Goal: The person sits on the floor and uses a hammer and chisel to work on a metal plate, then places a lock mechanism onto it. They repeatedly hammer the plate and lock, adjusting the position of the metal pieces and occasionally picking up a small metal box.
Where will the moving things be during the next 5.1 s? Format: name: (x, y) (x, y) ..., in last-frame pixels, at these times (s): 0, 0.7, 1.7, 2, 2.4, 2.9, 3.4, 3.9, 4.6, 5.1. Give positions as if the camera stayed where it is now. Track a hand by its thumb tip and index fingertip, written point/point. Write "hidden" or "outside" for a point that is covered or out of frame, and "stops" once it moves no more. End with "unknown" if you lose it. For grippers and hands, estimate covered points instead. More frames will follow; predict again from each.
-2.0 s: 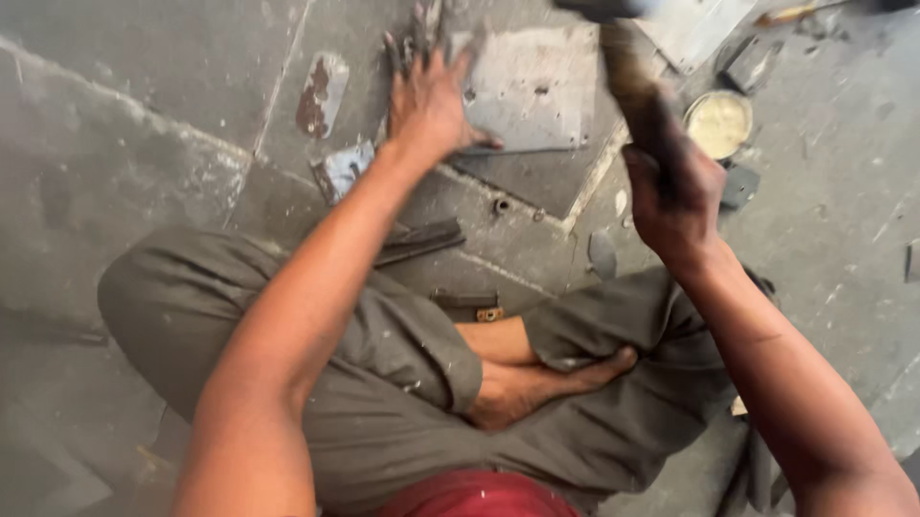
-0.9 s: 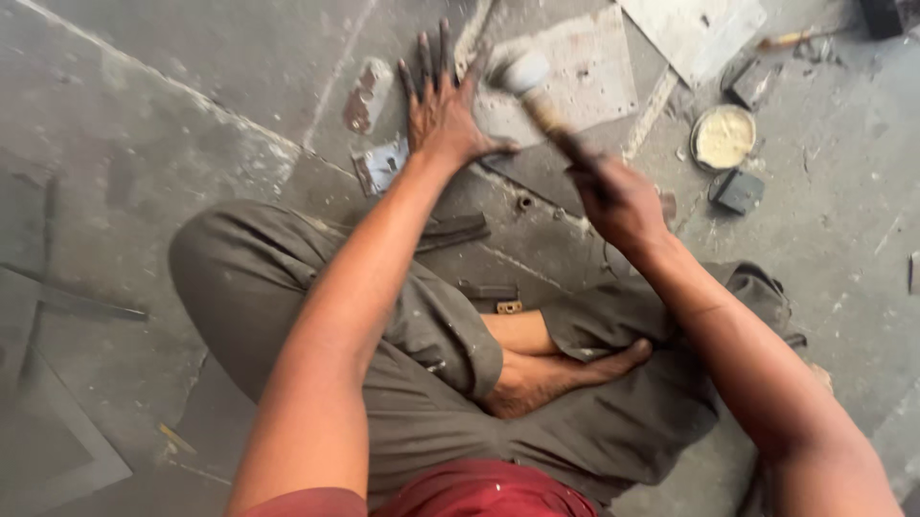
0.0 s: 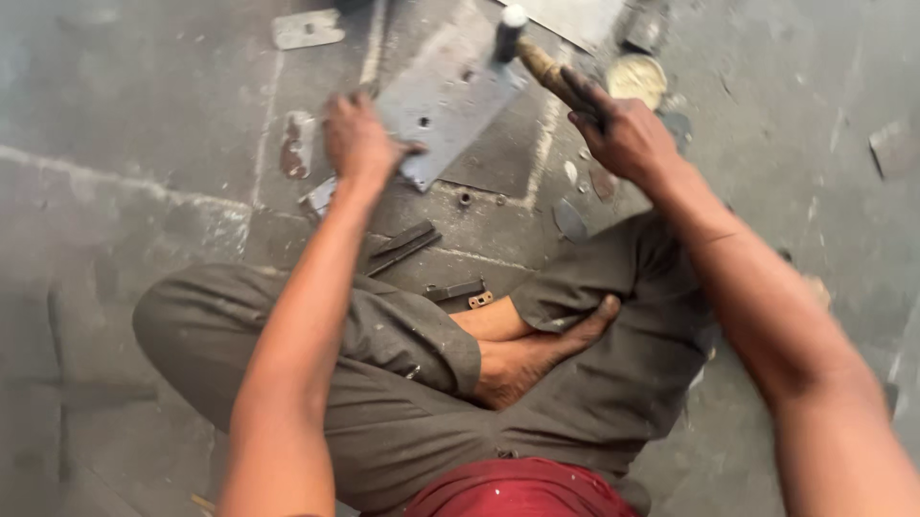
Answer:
wooden-handled hammer: (563, 83) (599, 160) stops
large rectangular metal plate with keyhole: (446, 98) (466, 95) (446, 89) (442, 81) (471, 82) (426, 68) (441, 59) (442, 81) (463, 90) (504, 69)
open metal box of rusty brown rivets: hidden hidden (734, 121) (700, 126) stops
open metal box of black rivets: hidden hidden hidden hidden outside outside (848, 206) (785, 203) (780, 202) (741, 199)
left hand: (412, 141)/(355, 92) (523, 31)/(498, 9) (428, 153)/(428, 164) (407, 127)/(413, 146) (433, 139)/(439, 149) (396, 139)/(405, 150) (400, 124)/(406, 134) (402, 145)/(407, 156) (423, 150)/(430, 159) (457, 109)/(468, 117)
right hand: (568, 124)/(568, 80) (683, 99)/(687, 81) (746, 131)/(750, 128) (828, 113)/(831, 111) (818, 130)/(801, 115) (843, 162)/(851, 154) (794, 210)/(807, 205) (803, 206)/(823, 190) (823, 208)/(822, 205) (682, 126)/(665, 112)

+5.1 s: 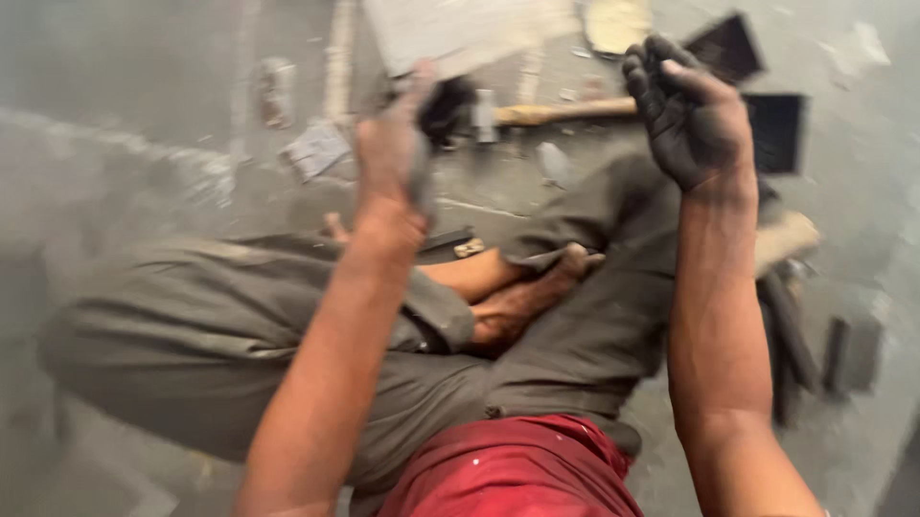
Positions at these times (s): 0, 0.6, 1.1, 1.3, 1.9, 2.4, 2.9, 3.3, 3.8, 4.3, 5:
large rectangular metal plate with keyhole: (467, 22) (451, 62) (462, 74) (454, 78) (463, 80) (462, 80) (455, 73) (441, 64) (436, 75) (435, 79) (433, 85)
left hand: (420, 70)/(435, 78) (421, 128)/(401, 103) (430, 127)/(409, 68) (430, 136)/(416, 80) (430, 133)/(418, 79) (429, 134)/(419, 80) (436, 141)/(421, 82) (446, 165)/(415, 76) (453, 154)/(403, 82) (458, 173)/(405, 89) (450, 181)/(406, 99)
right hand: (677, 71)/(657, 57) (467, 110)/(453, 114) (460, 127)/(446, 131) (459, 126)/(444, 130) (460, 133)/(445, 137) (462, 131)/(445, 134) (476, 108)/(454, 113) (482, 92)/(461, 94) (462, 139)/(457, 133) (459, 145)/(451, 137) (443, 153)/(434, 145)

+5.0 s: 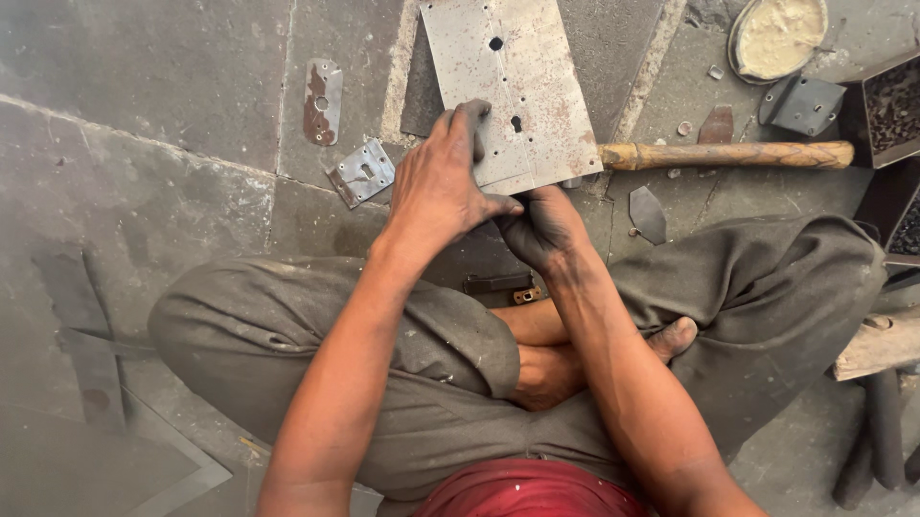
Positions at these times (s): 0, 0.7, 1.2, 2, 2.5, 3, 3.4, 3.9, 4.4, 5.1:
left hand: (518, 219)/(474, 105) (513, 194)/(477, 108) (496, 162)/(482, 115) (506, 162)/(480, 117) (505, 160)/(482, 116) (504, 173)/(484, 119) (495, 169)/(484, 115) (499, 167)/(487, 116) (489, 148)/(466, 113) (479, 158)/(462, 124)
right hand: (510, 166)/(499, 152) (514, 158)/(500, 146) (525, 160)/(506, 149) (526, 163)/(505, 150) (521, 160)/(502, 150) (521, 165)/(506, 155) (523, 169)/(508, 158) (518, 178)/(506, 159) (519, 184)/(504, 170) outside

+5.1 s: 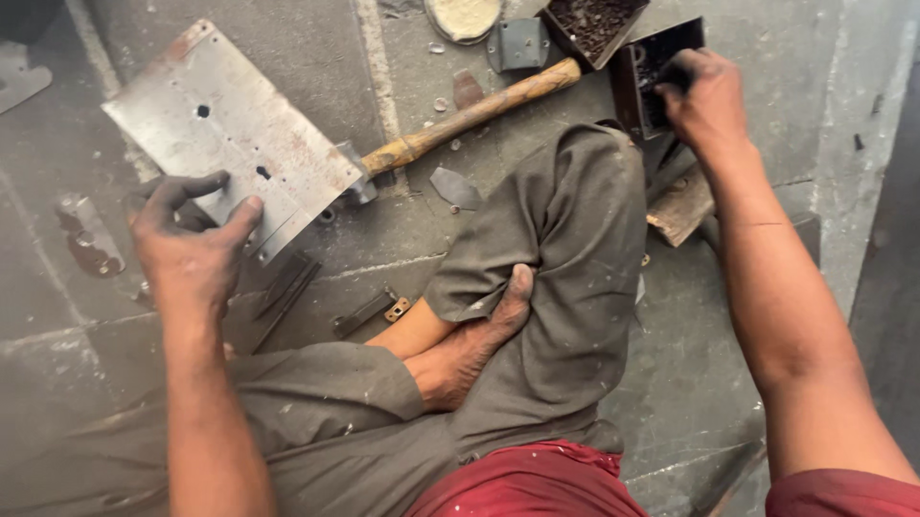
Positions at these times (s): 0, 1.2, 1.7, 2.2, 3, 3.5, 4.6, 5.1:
large rectangular metal plate with keyhole: (233, 141) (246, 134) (259, 139) (258, 135) (223, 136) (211, 138) (182, 117) (148, 115)
left hand: (253, 207)/(217, 184) (231, 192)/(204, 169) (271, 203)/(231, 169) (276, 200)/(234, 166) (244, 165)/(242, 177) (237, 161)/(232, 179) (189, 140)/(213, 137) (162, 133)/(197, 124)
right hand: (666, 91)/(672, 74) (314, 144)/(300, 137) (330, 121)/(286, 135) (324, 134)/(295, 141) (291, 138)/(268, 137) (272, 140)/(251, 144) (238, 167)/(234, 137) (213, 178)/(216, 135)

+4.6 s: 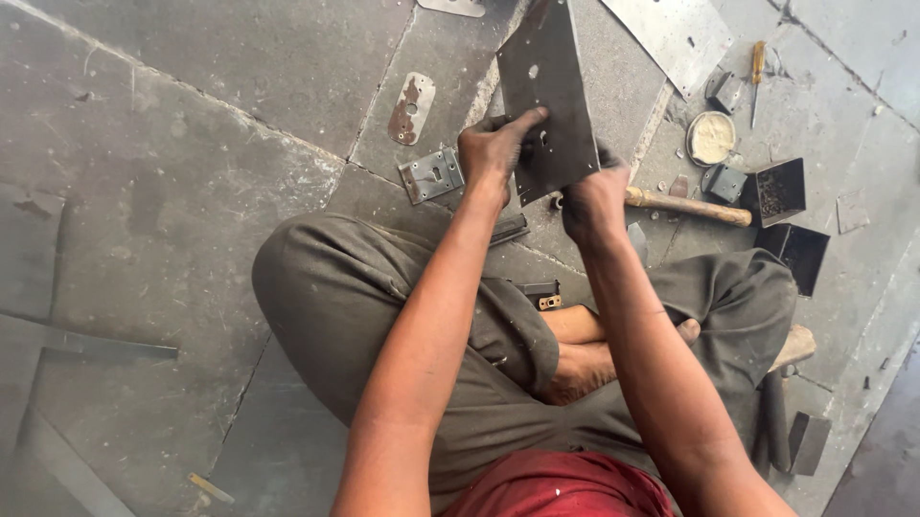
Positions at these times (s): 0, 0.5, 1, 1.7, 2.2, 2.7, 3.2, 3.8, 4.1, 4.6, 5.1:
left hand: (541, 113)/(525, 123) (539, 99)/(533, 110) (546, 101)/(535, 110) (552, 102)/(539, 115) (554, 104)/(537, 116) (552, 103)/(537, 118) (553, 107)/(535, 128) (549, 107)/(530, 126) (546, 108)/(528, 125) (546, 110)/(526, 124) (559, 107)/(516, 109)
right hand: (559, 145)/(563, 130) (567, 138)/(580, 121) (570, 144)/(586, 125) (576, 147)/(588, 125) (581, 153)/(591, 133) (582, 151)/(593, 137) (585, 154)/(593, 141) (582, 154)/(590, 137) (581, 159)/(588, 140) (574, 162)/(583, 140) (577, 144)/(594, 126)

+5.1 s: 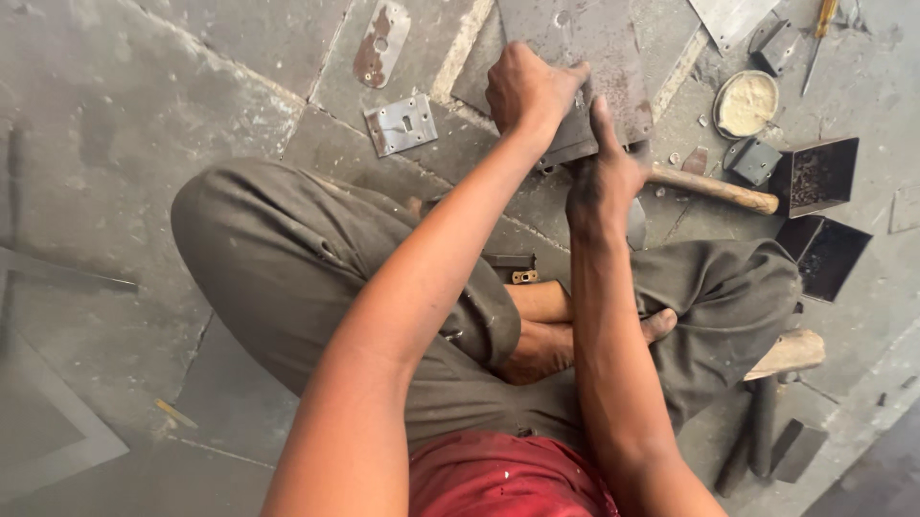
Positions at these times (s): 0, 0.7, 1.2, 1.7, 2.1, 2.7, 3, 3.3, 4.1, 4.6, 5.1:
wooden-handled hammer: (690, 181) (690, 181) (690, 181) (690, 181) (679, 223) (682, 157) (660, 147) (656, 177) (603, 239) (607, 247) (607, 247)
large rectangular metal plate with keyhole: (575, 60) (570, 46) (561, 39) (577, 54) (567, 62) (572, 60) (571, 54) (578, 60) (573, 82) stops
small square lock plate with keyhole: (401, 125) (401, 125) (401, 125) (401, 125) (401, 125) (401, 125) (401, 125) (401, 125) (401, 125) (528, 119) (608, 90)
left hand: (587, 66)/(538, 66) (580, 49)/(542, 49) (565, 57)/(539, 51) (565, 85)/(540, 39) (552, 82)/(525, 50) (524, 80)/outside (528, 79)/outside (534, 82)/outside (358, 80)/(302, 36) (470, 142)/(467, 80) (529, 147)/(548, 77)
right hand: (597, 111)/(625, 92) (596, 74)/(616, 95) (608, 73)/(633, 57) (585, 132)/(615, 126) (599, 214)/(620, 182) (629, 140)/(628, 102) (619, 127)/(612, 91) (611, 168)/(609, 129) (562, 225)/(563, 197) (586, 150)/(621, 80) (571, 145)/(589, 85)

